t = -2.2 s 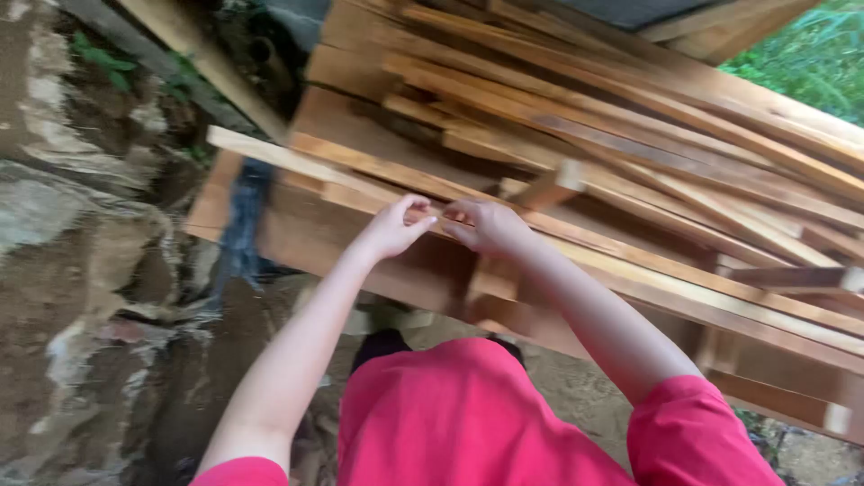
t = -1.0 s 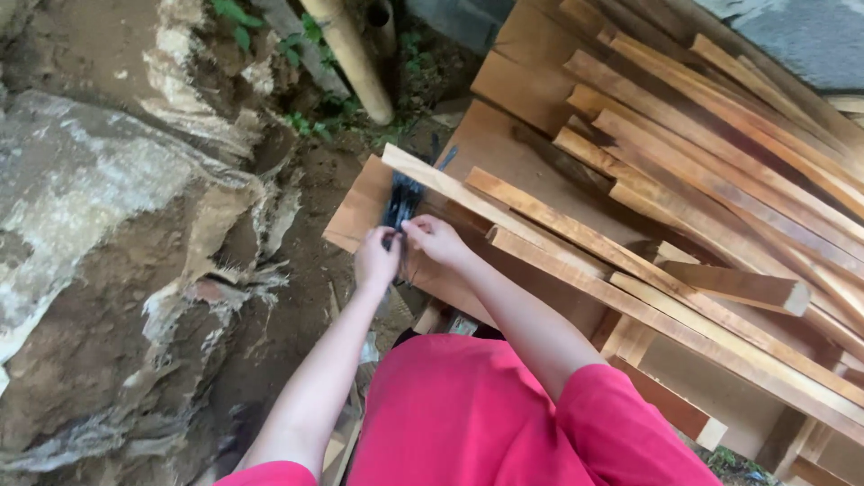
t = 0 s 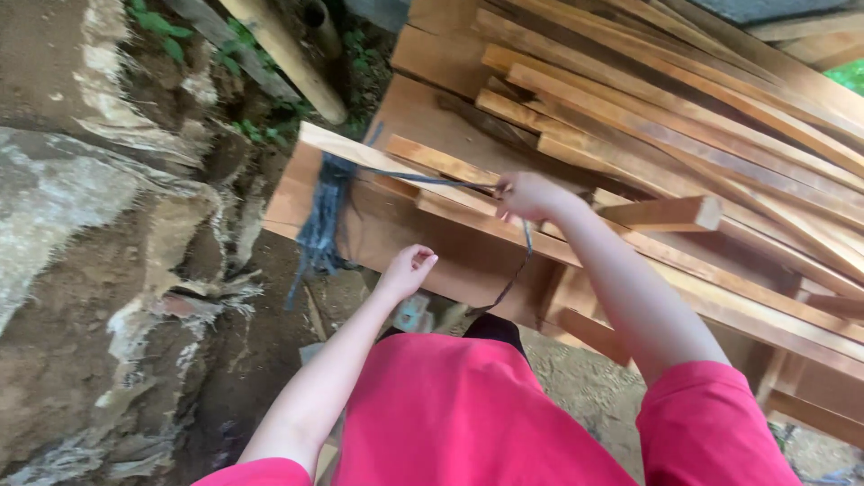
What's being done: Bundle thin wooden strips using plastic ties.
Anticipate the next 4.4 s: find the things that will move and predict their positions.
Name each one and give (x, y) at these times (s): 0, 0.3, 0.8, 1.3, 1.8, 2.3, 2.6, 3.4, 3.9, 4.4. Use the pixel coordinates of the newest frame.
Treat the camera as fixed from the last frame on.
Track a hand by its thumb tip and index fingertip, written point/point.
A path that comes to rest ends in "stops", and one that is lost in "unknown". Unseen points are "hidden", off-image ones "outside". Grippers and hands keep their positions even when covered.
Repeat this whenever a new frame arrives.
dark plastic tie: (494, 190) (575, 162) (569, 165) (550, 222) (558, 285) (576, 294) (574, 285) (585, 210) (579, 185) (568, 221)
left hand: (433, 261)/(431, 256) (488, 254)/(481, 254) (508, 264)/(502, 250) (491, 249)/(516, 235) (518, 277)/(511, 283) (540, 294)/(547, 303) (541, 286)/(548, 294) (614, 210)/(587, 230) (593, 236)/(593, 228) (596, 224)/(597, 240)
right hand: (504, 204)/(498, 198) (585, 172)/(588, 170) (578, 165)/(576, 162) (537, 183)/(544, 206) (547, 196)/(560, 207) (603, 300)/(587, 276) (592, 285)/(588, 276) (584, 218)/(579, 214) (587, 196)/(580, 190) (571, 228)/(563, 219)

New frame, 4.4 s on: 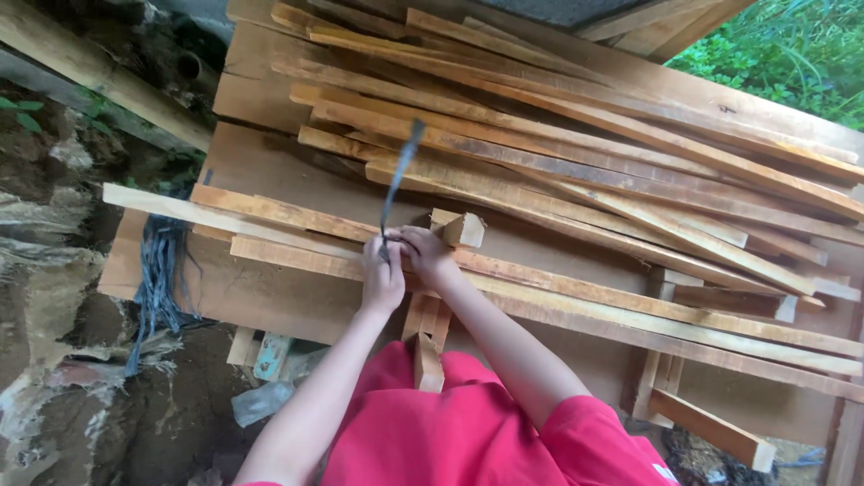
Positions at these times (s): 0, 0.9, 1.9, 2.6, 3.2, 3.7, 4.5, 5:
dark plastic tie: (386, 240) (397, 241) (394, 238) (398, 235) (404, 237) (407, 241) (395, 246) (395, 246)
left hand: (396, 242)/(409, 256) (390, 217)/(366, 209) (399, 270)/(399, 269) (404, 233)/(398, 234) (383, 219)/(355, 215) (412, 244)/(414, 235) (402, 242)/(399, 241) (392, 238)/(397, 249)
right hand: (401, 244)/(395, 237) (401, 243)/(405, 248) (406, 233)/(400, 230) (402, 239)/(401, 240) (409, 227)/(407, 236) (407, 223)/(405, 228) (408, 249)/(413, 244) (426, 234)/(420, 246)

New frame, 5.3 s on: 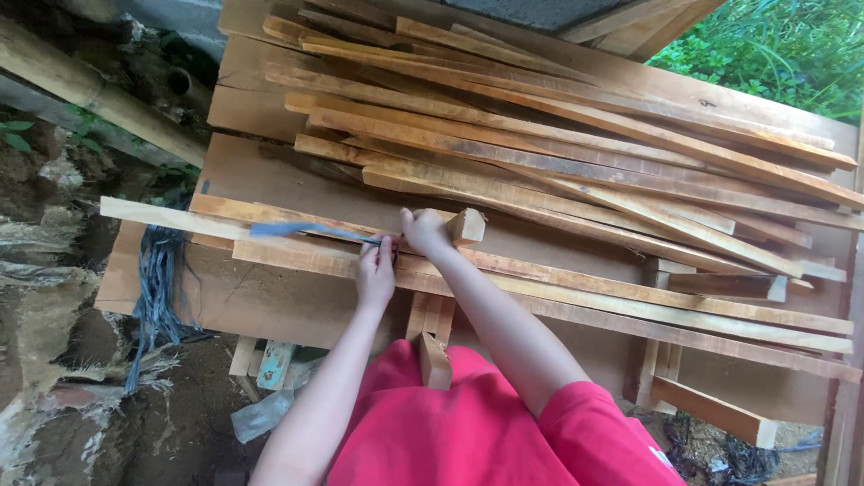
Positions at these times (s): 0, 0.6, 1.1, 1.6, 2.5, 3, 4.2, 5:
dark plastic tie: (393, 244) (399, 246) (402, 257) (400, 256) (403, 265) (402, 260) (419, 255) (404, 232)
left hand: (390, 237)/(400, 240) (405, 250)/(414, 262) (414, 285)/(404, 263) (392, 245)/(404, 264) (404, 261)/(412, 248) (405, 261)/(405, 247) (424, 257)/(421, 256) (390, 202)/(408, 222)
right hand: (401, 211)/(408, 231) (398, 199)/(399, 206) (405, 197)/(402, 206) (404, 205)/(404, 214) (404, 203)/(404, 214) (406, 205)/(404, 214) (398, 199)/(399, 211) (411, 221)/(413, 234)

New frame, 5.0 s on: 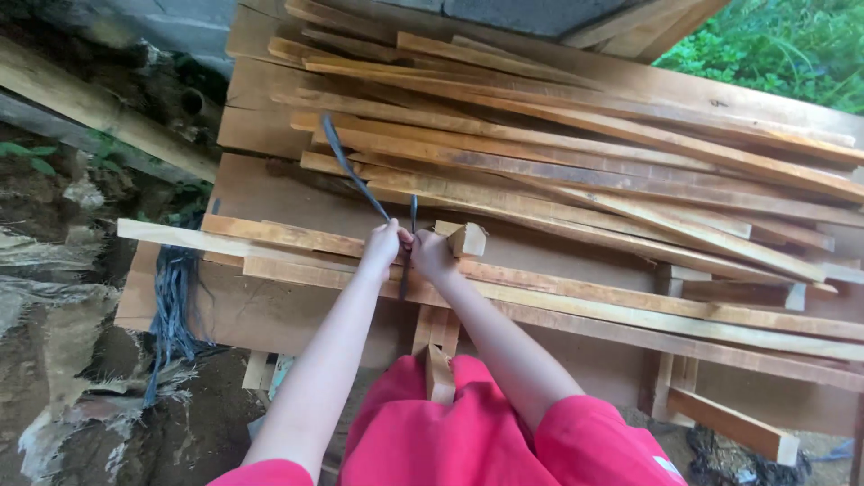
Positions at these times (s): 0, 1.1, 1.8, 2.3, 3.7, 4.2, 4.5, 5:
dark plastic tie: (406, 250) (413, 261) (404, 276) (398, 252) (407, 270) (412, 261) (404, 251) (406, 250)
left hand: (391, 221)/(409, 240) (418, 272)/(422, 280) (404, 265)/(408, 260) (405, 260)/(406, 264) (418, 281)/(417, 280) (400, 258)/(409, 259) (400, 229)/(402, 233) (398, 246)/(401, 244)
right hand: (413, 239)/(416, 251) (413, 249)/(417, 252) (412, 247)/(415, 254) (409, 251)/(413, 254) (405, 228)/(411, 238) stops

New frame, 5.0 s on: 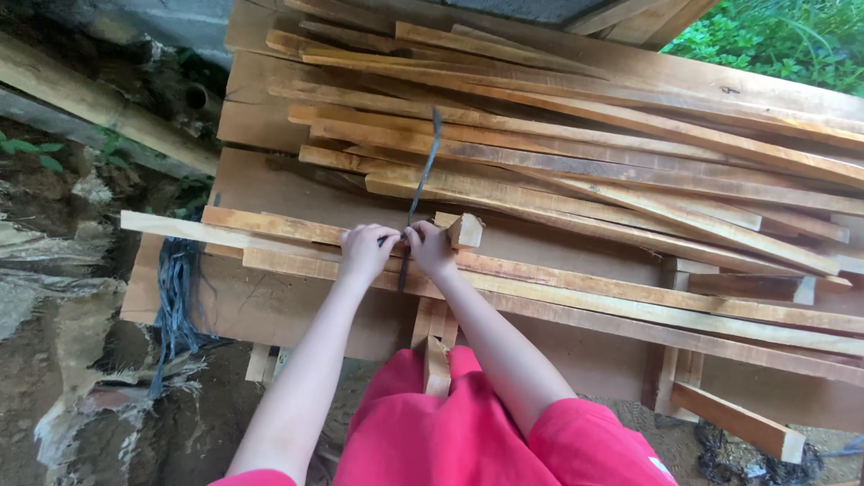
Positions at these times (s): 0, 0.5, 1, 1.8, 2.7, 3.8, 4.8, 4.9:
left hand: (397, 239)/(399, 237) (401, 241)/(399, 236) (402, 243)/(401, 241) (397, 238)/(392, 232) (407, 211)/(405, 220) (407, 208)/(401, 213) (394, 200)/(395, 208) (395, 202)/(396, 209)
right hand: (408, 230)/(406, 232) (405, 238)/(406, 230) (407, 244)/(409, 245) (409, 244)/(409, 245) (418, 261)/(417, 258) (408, 258)/(407, 268) stops

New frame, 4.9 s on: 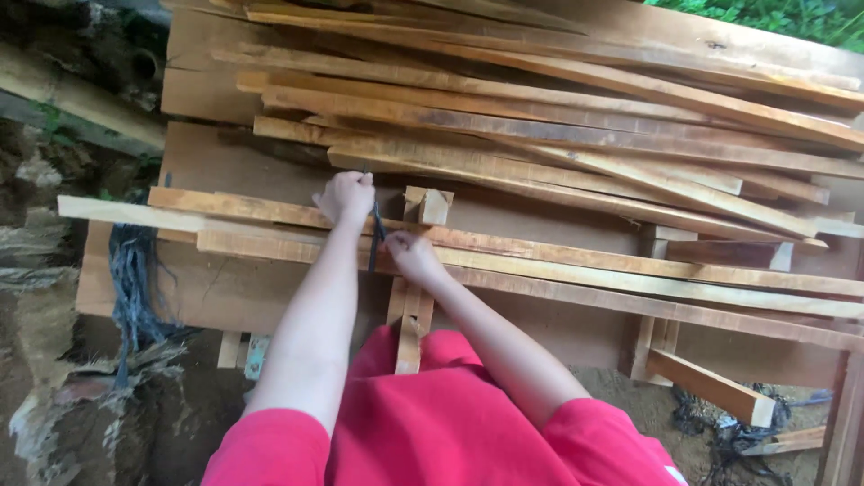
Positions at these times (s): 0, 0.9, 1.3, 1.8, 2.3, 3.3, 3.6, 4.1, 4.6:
dark plastic tie: hidden hidden hidden hidden hidden hidden (176, 256) (235, 253) (196, 272)
bundle of thin wooden strips: (486, 262) (501, 265) (499, 264) (491, 265) (477, 240) stops
left hand: (369, 176)/(370, 183) (417, 286)/(405, 235) (416, 281)/(411, 237) (416, 275)/(403, 248) (174, 286)/(177, 282) (159, 271)/(162, 270) (163, 282)/(166, 281) (203, 293)/(217, 291) (202, 282)/(215, 278)
right hand: (386, 244)/(383, 243) (464, 293)/(476, 227) (467, 293)/(477, 227) (446, 275)/(446, 257) (237, 257)/(247, 238) (182, 274)/(191, 267) (171, 238)/(189, 241) (229, 263)/(244, 258) (229, 297)/(233, 280)

